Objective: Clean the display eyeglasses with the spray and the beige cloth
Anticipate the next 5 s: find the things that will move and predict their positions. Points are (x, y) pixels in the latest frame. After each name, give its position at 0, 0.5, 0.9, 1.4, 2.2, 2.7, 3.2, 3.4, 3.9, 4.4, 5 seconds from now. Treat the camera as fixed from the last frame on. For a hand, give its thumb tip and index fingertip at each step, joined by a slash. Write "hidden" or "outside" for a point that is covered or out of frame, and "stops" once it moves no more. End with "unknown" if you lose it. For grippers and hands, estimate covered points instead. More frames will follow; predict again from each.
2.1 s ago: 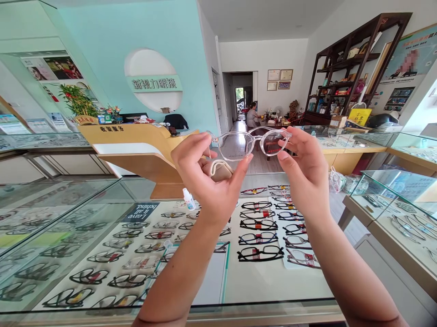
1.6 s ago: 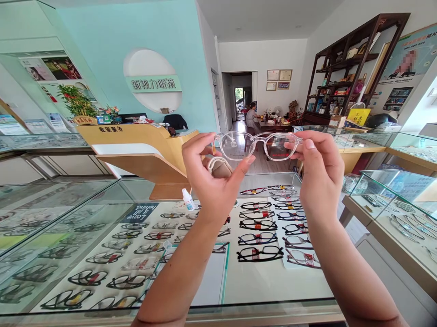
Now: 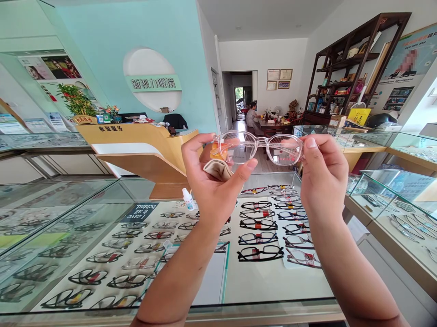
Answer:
clear-framed eyeglasses: (261, 148) (259, 147) (261, 154) (261, 151) (251, 188) hidden hidden hidden hidden hidden hidden
beige cleaning cloth: (217, 170) (221, 171) (247, 200) (248, 201) (195, 180) (182, 165) (191, 168) (194, 167) (221, 211) (238, 239) (236, 225)
dark red-framed eyeglasses: (255, 191) (255, 191) (255, 191) (255, 191) (255, 191) (255, 191) (224, 195) (222, 192) (273, 217) hidden hidden
left hand: (261, 166)/(218, 136) (254, 158)/(217, 139) (248, 152)/(252, 162) (259, 155)/(264, 169) (198, 138)/(197, 168) (215, 147)/(187, 175) (218, 161)/(205, 169) (212, 161)/(217, 166) (241, 178)/(236, 194) (251, 203)/(248, 208) (254, 199)/(249, 210)
right hand: (309, 141)/(300, 146) (312, 140)/(298, 146) (260, 173)/(258, 149) (262, 168)/(260, 158) (258, 190)/(259, 190) (255, 197)/(254, 198) (255, 193)/(255, 194) (254, 188)/(254, 191) (271, 185)/(262, 177) (258, 213)/(246, 194) (261, 201)/(258, 203)

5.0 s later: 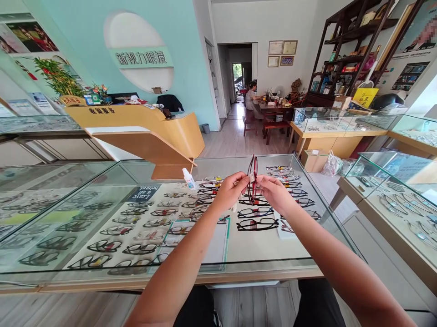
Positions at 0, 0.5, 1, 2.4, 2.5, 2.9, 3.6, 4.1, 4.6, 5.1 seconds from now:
beige cleaning cloth: (234, 200) (233, 202) (232, 204) (219, 202) (220, 199) (220, 205) stops
dark red-framed eyeglasses: (253, 179) (262, 173) (272, 164) (255, 180) (256, 179) (265, 174) (271, 170) (268, 171) (259, 176) (252, 183)
small white spray bottle: (188, 179) (188, 179) (188, 179) (188, 179) (188, 179) (187, 174) (186, 165) (232, 167) (236, 178) (237, 178)
left hand: (251, 177)/(246, 187) (244, 175)/(244, 182) (244, 173)/(237, 181) (225, 173)/(226, 172) (223, 178)/(222, 172) (212, 174)/(203, 168) (206, 170)/(191, 159) (241, 171)/(233, 158) (232, 165)/(242, 177) (242, 175)/(241, 179)
right hand: (257, 178)/(255, 180) (266, 171)/(264, 171) (274, 167)/(274, 170) (257, 189)/(262, 190) (259, 186)/(264, 188) (267, 178)/(270, 181) (273, 171)/(275, 173) (271, 170)/(274, 174) (261, 178)/(263, 181) (254, 185)/(256, 187)

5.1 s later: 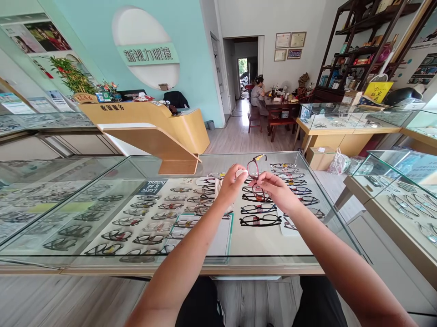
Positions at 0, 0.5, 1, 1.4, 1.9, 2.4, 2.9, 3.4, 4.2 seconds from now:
beige cleaning cloth: (219, 189) (219, 189) (219, 189) (219, 189) (219, 189) (223, 199) (219, 186) (256, 188) (251, 181)
dark red-framed eyeglasses: (256, 179) (264, 171) (268, 169) (268, 170) (268, 169) (268, 170) (269, 169) stops
small white spray bottle: (241, 174) (250, 181) (193, 166) (189, 171) (190, 173) stops
left hand: (246, 171)/(245, 176) (256, 181)/(252, 181) (199, 168)/(193, 164) (196, 168)/(191, 169) (194, 162)/(190, 157) (225, 187)/(216, 188) (216, 168)/(210, 173) (247, 172)/(239, 181) (235, 164)/(235, 174)
right hand: (258, 181)/(259, 184) (266, 173)/(267, 176) (271, 169)/(273, 172) (271, 169)/(274, 172) (272, 169)/(274, 173) (271, 169)/(274, 173) (271, 169)/(274, 173) (275, 166)/(273, 170) (276, 166)/(274, 170)

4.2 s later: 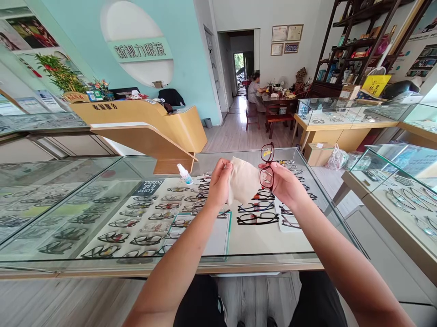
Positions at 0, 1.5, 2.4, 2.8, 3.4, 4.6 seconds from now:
beige cleaning cloth: (243, 181) (250, 197) (249, 195) (252, 195) (247, 191) (252, 190)
left hand: (230, 163)/(230, 172) (253, 181)/(246, 180) (250, 181)/(244, 182) (251, 181)/(247, 183) (248, 178)/(246, 181) (252, 182)/(249, 185)

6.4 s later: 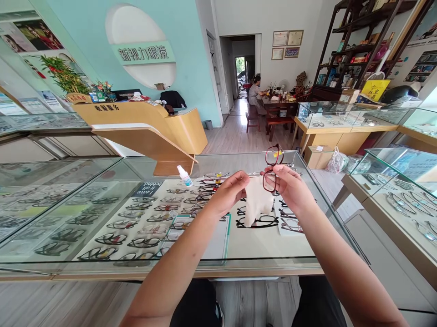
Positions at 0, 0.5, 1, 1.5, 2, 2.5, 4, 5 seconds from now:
dark red-framed eyeglasses: (272, 168) (263, 173) (263, 174) (260, 173) (261, 172) (261, 172) (261, 174) (258, 176)
left hand: (253, 179)/(245, 186) (257, 181)/(249, 188) (263, 187)/(252, 180) (264, 189)/(260, 186) (264, 190)/(264, 196) (264, 190)/(265, 185) (261, 189)/(261, 186) (261, 189)/(261, 184)
right hand: (274, 168)/(273, 171) (262, 175)/(264, 177) (263, 176)/(264, 177) (263, 177)/(263, 179) (264, 175)/(264, 179) (264, 177)/(264, 182) (262, 178)/(262, 184) (260, 180)/(261, 187)

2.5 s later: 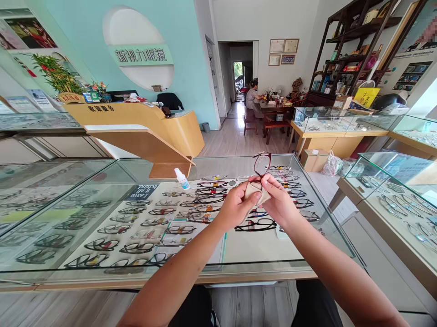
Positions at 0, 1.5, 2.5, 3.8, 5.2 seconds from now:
beige cleaning cloth: (255, 193) (252, 197) (254, 197) hidden (246, 193)
dark red-framed eyeglasses: (259, 175) (259, 177) (257, 179) (247, 182) (249, 182)
right hand: (262, 180)/(263, 184) (260, 181)/(261, 186) (259, 183)/(260, 190) (250, 194)/(255, 198) (254, 193)/(255, 197)

